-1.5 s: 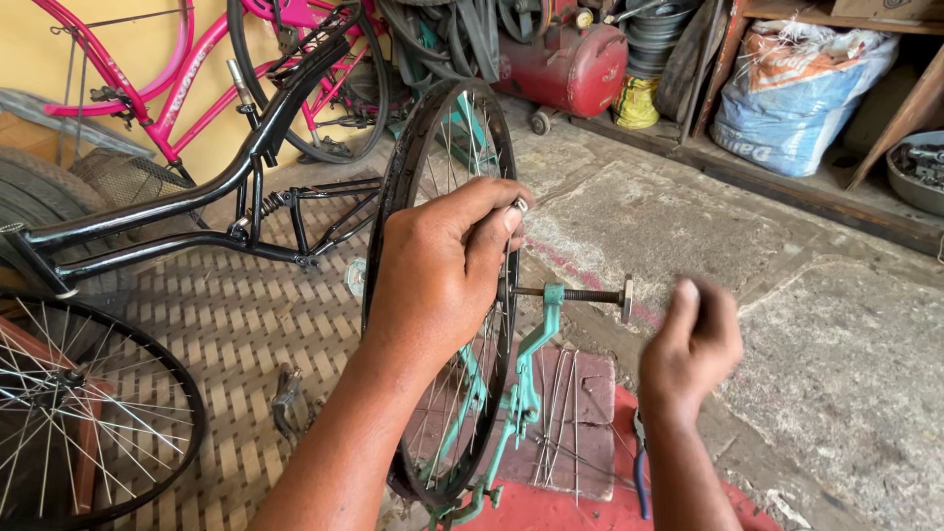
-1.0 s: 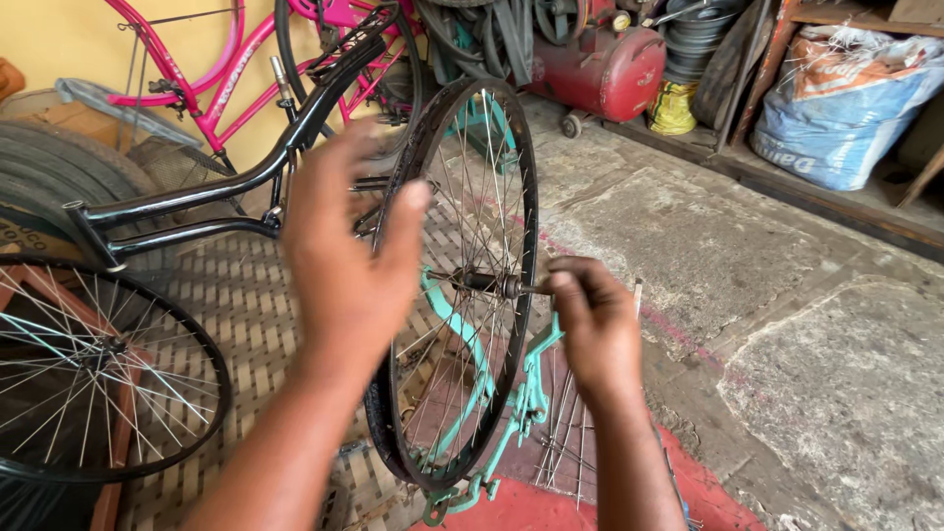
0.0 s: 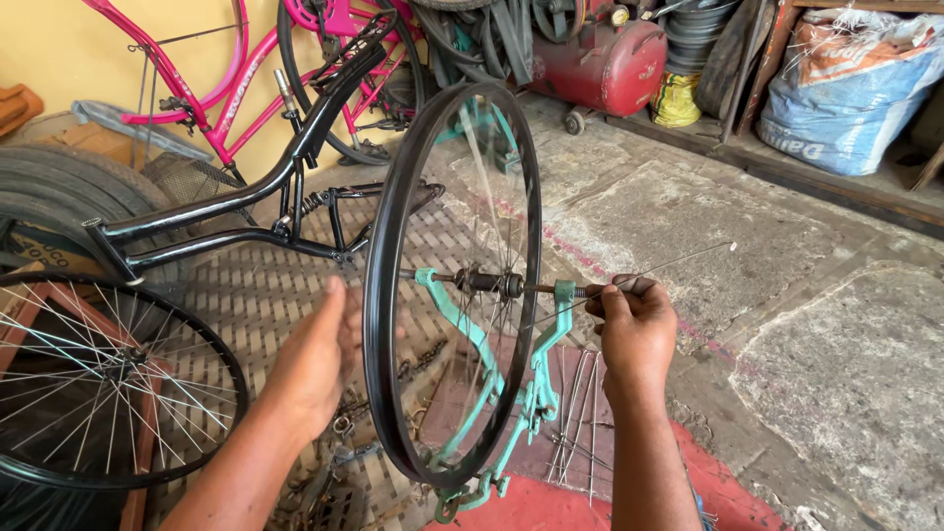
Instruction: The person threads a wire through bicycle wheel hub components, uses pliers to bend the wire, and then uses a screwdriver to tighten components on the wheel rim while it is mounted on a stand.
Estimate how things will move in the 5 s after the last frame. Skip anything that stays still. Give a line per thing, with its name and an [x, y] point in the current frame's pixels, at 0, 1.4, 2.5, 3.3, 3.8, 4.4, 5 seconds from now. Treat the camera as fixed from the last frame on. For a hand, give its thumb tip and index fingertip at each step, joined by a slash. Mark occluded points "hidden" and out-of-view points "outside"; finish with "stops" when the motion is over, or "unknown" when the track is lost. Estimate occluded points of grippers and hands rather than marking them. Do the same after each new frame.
thin wire spoke: [627, 282] hidden [329, 310] [377, 308] [406, 306] [412, 302] [424, 299]
left hand: [335, 279]/[392, 299] [350, 268]/[347, 244] [343, 305]/[340, 307] [350, 307]/[343, 307] [383, 305]/[379, 313] [386, 307]/[392, 305] [410, 310]/[416, 308]
right hand: [611, 286]/[613, 284] [550, 277]/[545, 255] [679, 250]/[662, 245] [647, 253]/[632, 252] [637, 255]/[622, 253] [614, 253]/[600, 255] [567, 264]/[575, 252]

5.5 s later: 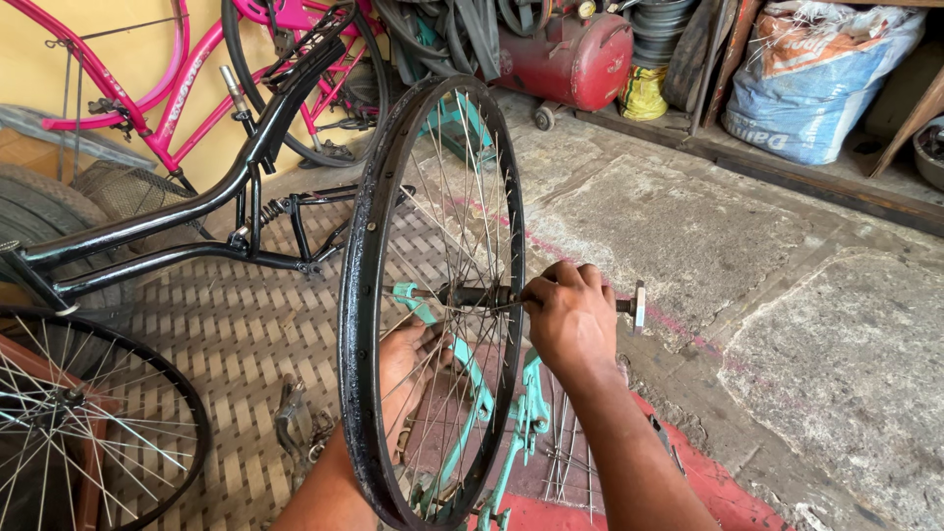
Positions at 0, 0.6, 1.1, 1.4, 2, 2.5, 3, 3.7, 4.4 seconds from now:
black spoked bicycle wheel: [435, 299] [435, 299] [435, 299] [435, 299] [435, 299] [441, 310] [437, 305] [446, 273] [433, 278]
thin wire spoke: [494, 310] [518, 299] [575, 288] [570, 292] [572, 253] [508, 289] [478, 249] [449, 209] [448, 200]
left hand: [420, 325]/[430, 326] [410, 324]/[400, 318] [440, 324]/[448, 327] [441, 320]/[449, 324] [439, 324]/[444, 334] [422, 302]/[443, 342] [366, 253]/[419, 262] [437, 275]/[402, 206] [436, 226]/[407, 184]
right hand: [526, 303]/[528, 298] [549, 284]/[549, 288] [637, 272]/[638, 271] [629, 280]/[630, 276] [600, 247]/[609, 238] [513, 289]/[514, 275] [466, 263]/[498, 177] [467, 213]/[471, 181] [442, 231]/[468, 199]

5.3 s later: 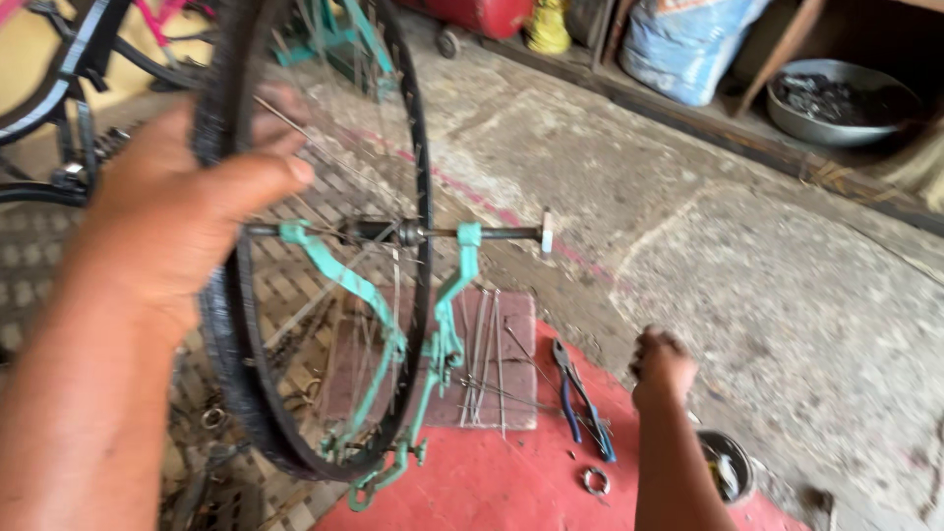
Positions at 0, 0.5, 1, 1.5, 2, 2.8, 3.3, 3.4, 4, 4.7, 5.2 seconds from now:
black spoked bicycle wheel: [322, 221] [336, 236] [310, 229] [302, 218] [300, 213] [351, 214] [364, 205] [365, 205] [360, 206] [346, 212] [338, 215]
thin wire spoke: [280, 117] [304, 115] hidden hidden hidden hidden hidden hidden hidden hidden hidden
left hand: [299, 176]/[281, 101] [313, 169]/[295, 97] [300, 174]/[284, 115] [309, 167]/[294, 105] [309, 184]/[313, 142] [315, 108]/[339, 99] [331, 119]/[342, 99] [334, 124]/[345, 106] [325, 120]/[341, 102] [306, 117]/[330, 108] [293, 111]/[325, 102]
right hand: [648, 332]/[646, 333] [584, 441]/[594, 445] [606, 358]/[614, 361] [426, 58]/[440, 38] [279, 49]/[276, 29] [264, 68]/[264, 48] [271, 78]/[270, 57] [268, 80]/[269, 59] [287, 100]/[291, 77] [298, 105]/[296, 86] [297, 109]/[303, 86]

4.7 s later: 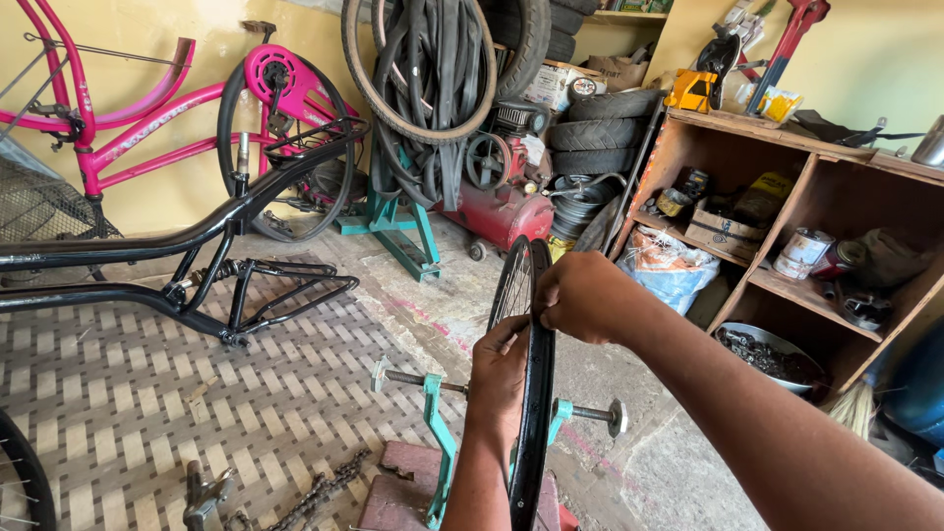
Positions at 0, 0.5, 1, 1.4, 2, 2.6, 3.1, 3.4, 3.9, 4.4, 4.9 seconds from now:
right hand: [547, 324]/[539, 311] [541, 325]/[540, 311] [558, 313]/[549, 307] [562, 316]/[553, 313] [559, 316]/[550, 315] [562, 308]/[561, 299] [554, 310]/[556, 298] [554, 312]/[555, 302] [548, 314]/[551, 307] [551, 323]/[550, 315] [547, 327]/[546, 317]

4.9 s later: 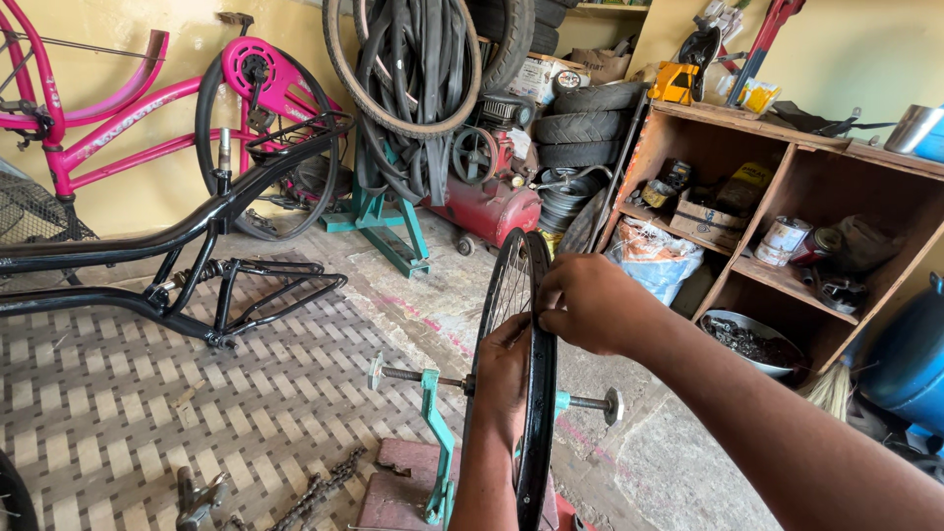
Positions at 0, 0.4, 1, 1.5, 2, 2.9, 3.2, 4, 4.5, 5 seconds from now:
black spoked bicycle wheel: [527, 382] [527, 384] [527, 385] [526, 384] [528, 383] [526, 385] [524, 387] [528, 410] [588, 419] [582, 439]
teal wheel truing stand: [490, 450] [490, 450] [490, 450] [490, 450] [490, 450] [490, 450] [490, 450] [476, 450] outside outside
left hand: [534, 320]/[551, 321] [537, 322]/[552, 321] [531, 321]/[546, 315] [534, 319]/[545, 313] [537, 319]/[548, 316] [532, 321]/[540, 313] [525, 318]/[538, 309] [523, 294]/[549, 297] [630, 368]/[620, 361] [630, 398]/[597, 380]
right hand: [548, 322]/[545, 312] [554, 312]/[545, 309] [552, 310]/[543, 306] [547, 307]/[547, 300] [553, 310]/[550, 305] [549, 309]/[548, 307] [550, 314]/[553, 308] [637, 314]/[646, 291] outside outside

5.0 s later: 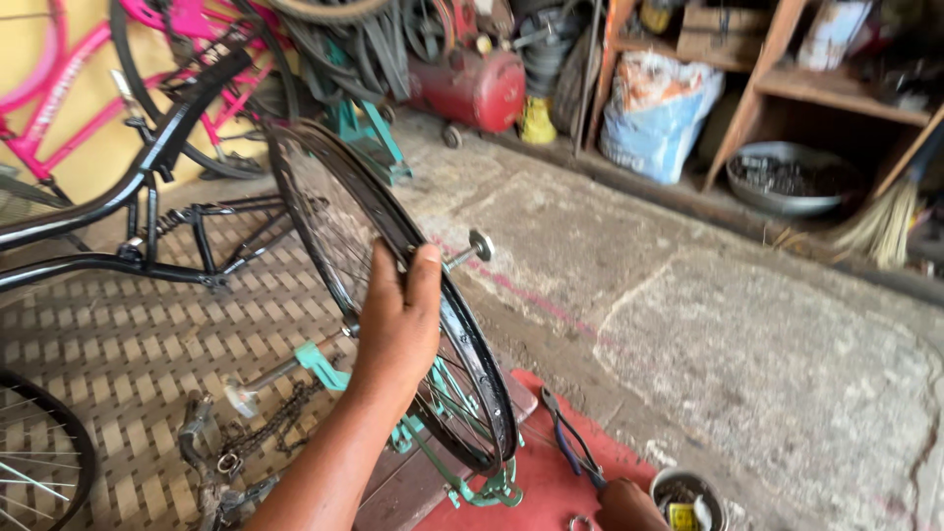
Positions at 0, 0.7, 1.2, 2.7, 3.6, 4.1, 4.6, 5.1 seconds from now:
black spoked bicycle wheel: [391, 299] [375, 307] [380, 298] [380, 303] [380, 306] [374, 306] stops
teal wheel truing stand: [391, 406] [368, 417] stops
blue-handled screwdriver: hidden [690, 188] [556, 304] [548, 294] [547, 299] [494, 254] [485, 237] [487, 218]
left hand: [432, 250]/[419, 238] [511, 302]/[491, 291] [514, 283]/[496, 299] [512, 287]/[502, 298] [509, 283]/[483, 277] [493, 259]/[463, 258] [480, 253]/[458, 259] [482, 251]/[457, 254]
right hand: [596, 495]/[594, 494] [759, 232]/[771, 174] [639, 343]/[626, 291] [593, 322]/[592, 261] [562, 337]/[567, 268] [537, 277]/[517, 236] [521, 261]/[502, 209] [498, 251]/[511, 200]

